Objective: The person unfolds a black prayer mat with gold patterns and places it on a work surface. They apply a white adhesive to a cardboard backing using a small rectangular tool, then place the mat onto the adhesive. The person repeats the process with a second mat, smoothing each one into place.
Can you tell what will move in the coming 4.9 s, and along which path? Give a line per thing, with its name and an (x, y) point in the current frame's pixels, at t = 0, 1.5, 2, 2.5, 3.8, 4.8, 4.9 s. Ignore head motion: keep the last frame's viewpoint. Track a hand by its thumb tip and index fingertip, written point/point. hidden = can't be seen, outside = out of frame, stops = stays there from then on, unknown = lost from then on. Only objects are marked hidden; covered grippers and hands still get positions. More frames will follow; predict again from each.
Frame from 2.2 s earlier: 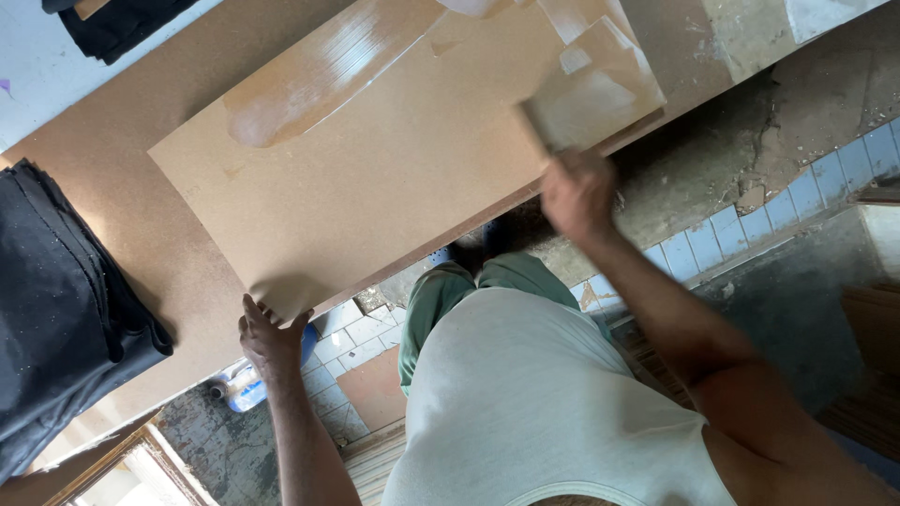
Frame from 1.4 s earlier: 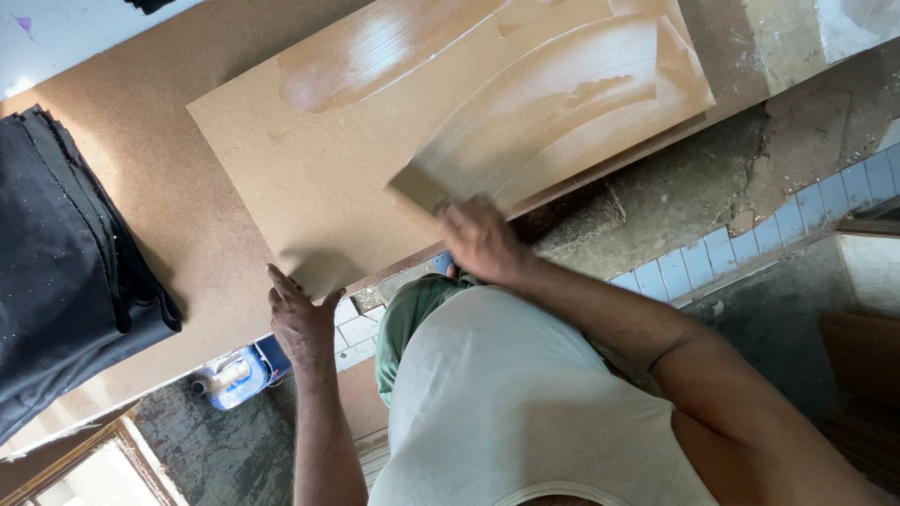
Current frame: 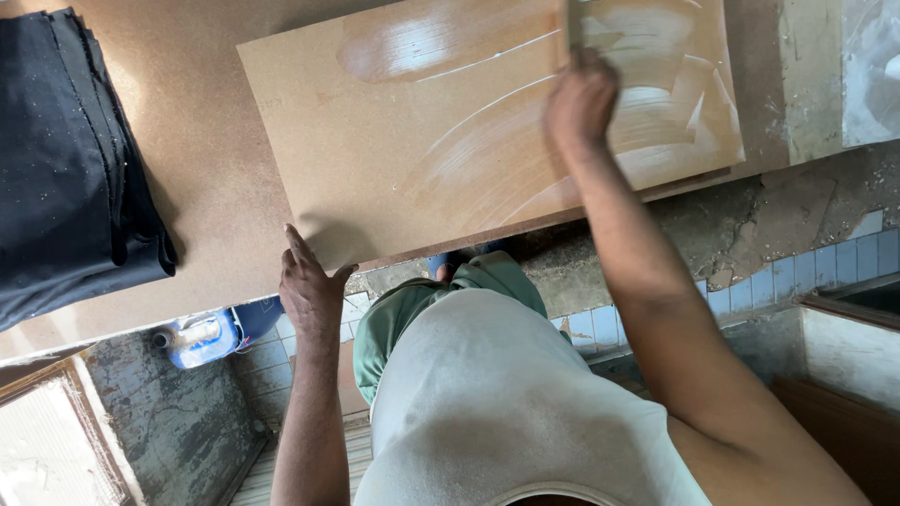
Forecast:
small rectangular glue spreader: (572, 31) (580, 166) outside (864, 86) (477, 194) (369, 239) (428, 235)
left hand: (355, 271)/(281, 228) (354, 269)/(286, 227) (369, 255)/(313, 239) unknown
right hand: (566, 71)/(569, 59) (605, 198)/(601, 190) outside (860, 115)/(873, 100) (463, 233)/(470, 214) (388, 268)/(385, 260) (438, 266)/(435, 254)

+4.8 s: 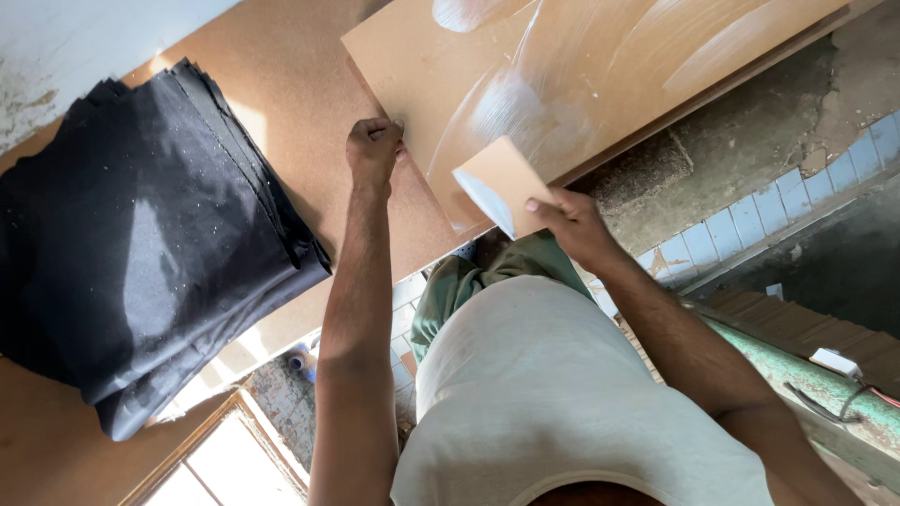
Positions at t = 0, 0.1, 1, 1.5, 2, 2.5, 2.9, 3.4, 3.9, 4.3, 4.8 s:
large rectangular brown backing board: (584, 42) (587, 32) outside outside outside outside outside (632, 4) (680, 11) outside outside
small rectangular glue spreader: (503, 187) (562, 165) outside outside (744, 82) (738, 63) (657, 119) (816, 142) outside outside outside
left hand: (400, 121)/(391, 126) (401, 117)/(393, 128) (474, 74)/(443, 64) (665, 158)/(671, 167) (556, 131)/(542, 98) (553, 131)/(542, 86) (541, 130)/(538, 87) (665, 178)/(661, 125) (524, 179)/(437, 161) (518, 228)/(454, 187) (522, 225)/(449, 185)
right hand: (532, 208)/(523, 203) (581, 191)/(569, 183) outside outside (725, 130)/(722, 107) (728, 110)/(727, 101) (654, 168)/(650, 154) (815, 167)/(801, 155) outside outside outside

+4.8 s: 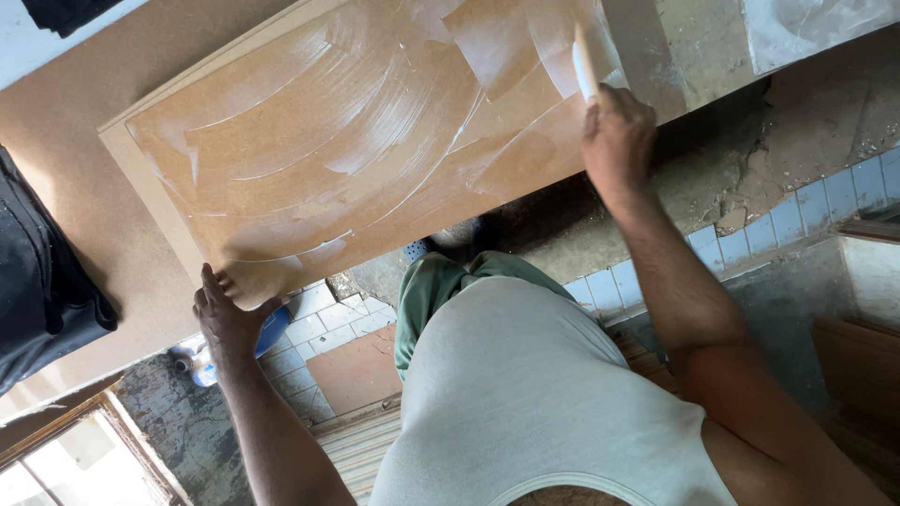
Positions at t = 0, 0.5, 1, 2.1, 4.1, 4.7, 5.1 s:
large rectangular brown backing board: (380, 126) (380, 126) (380, 126) (358, 110) (359, 122) stops
small rectangular glue spreader: (586, 63) (410, 115) (623, 66) (733, 62) stops
left hand: (290, 304)/(205, 267) (287, 304)/(201, 269) (286, 302)/(211, 271) (269, 307)/(185, 289) outside outside outside
right hand: (576, 120)/(575, 114) (441, 149)/(441, 150) (624, 98)/(623, 85) (592, 144)/(614, 120) outside outside outside

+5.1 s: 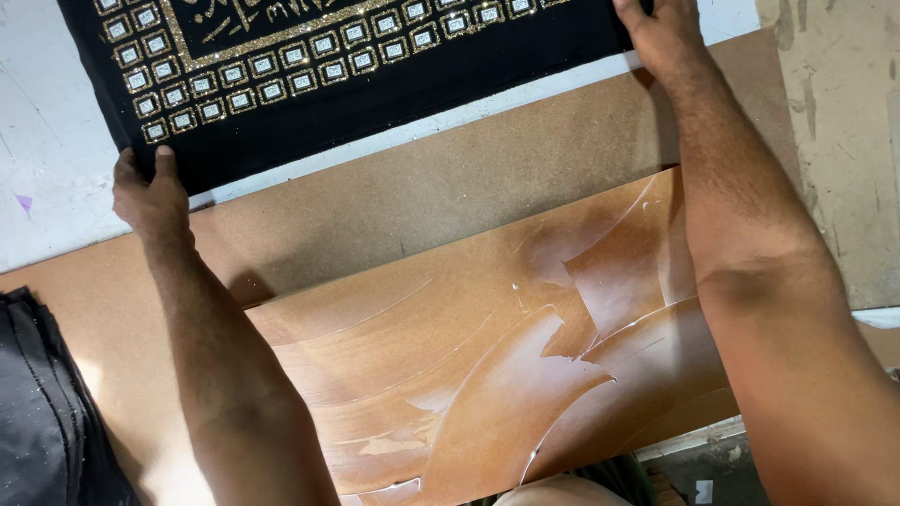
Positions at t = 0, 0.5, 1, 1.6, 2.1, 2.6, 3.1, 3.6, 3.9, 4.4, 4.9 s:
large rectangular brown backing board: (485, 351) (485, 351) (485, 351) (491, 360) (386, 429) stops
stack of black fabric mats: (42, 415) (42, 415) (42, 415) (42, 415) (42, 415) outside (22, 446) (10, 457) (25, 459) (33, 485) (44, 474)
left hand: (161, 149)/(139, 148) (152, 196)/(69, 189) outside outside outside outside outside outside outside outside outside
right hand: outside (682, 32)/outside (744, 421)/(774, 373) (728, 396)/(761, 377) (603, 476)/(621, 473) outside outside outside outside outside outside

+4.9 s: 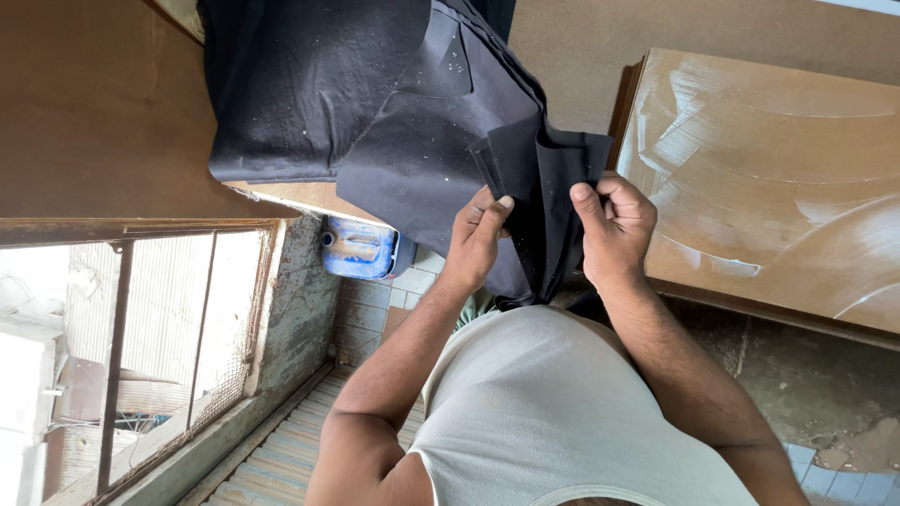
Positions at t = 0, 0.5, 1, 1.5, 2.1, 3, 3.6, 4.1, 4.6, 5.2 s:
black mat with gold calligraphy: hidden hidden (535, 181) (509, 174) (444, 109) (386, 90) (397, 86) (409, 85) (426, 133) (454, 156)
stack of black fabric mats: (387, 126) (383, 130) (381, 120) (372, 115) (365, 126) (318, 114) (324, 101) (330, 97) (317, 90) (317, 90)
left hand: (510, 197)/(524, 199) (518, 206)/(535, 201) (455, 182)/(461, 174) (439, 154)/(414, 142) outside (536, 231)/(524, 197) (553, 204)/(541, 181) (523, 157)/(512, 163) (604, 316)/(604, 307) (623, 343)/(621, 334)
right hand: (576, 189)/(584, 207) (582, 186)/(579, 197) (626, 177)/(617, 182) (622, 179)/(618, 175) (794, 97)/(806, 69) (551, 195)/(568, 186) (545, 205)/(563, 189) (575, 187)/(612, 168) (635, 99)/(675, 52) (672, 133)/(702, 117)

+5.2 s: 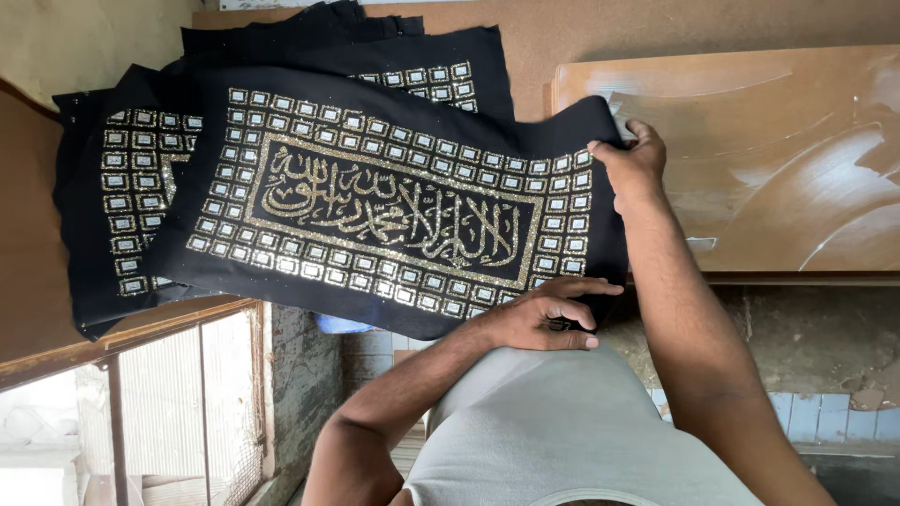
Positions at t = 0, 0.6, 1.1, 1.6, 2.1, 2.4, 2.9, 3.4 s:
black mat with gold calligraphy: (394, 208) (460, 219) (708, 313) outside outside (879, 242) outside (790, 210)
left hand: (590, 349)/(588, 340) (453, 162)/(461, 132) (489, 163)/(498, 147) (556, 249)/(554, 242) (538, 192)/(542, 194) (505, 168)/(511, 181) (527, 174)/(514, 165) (531, 85)/(525, 100)
right hand: (590, 139)/(614, 118) (717, 353)/(723, 322) outside outside outside outside outside outside

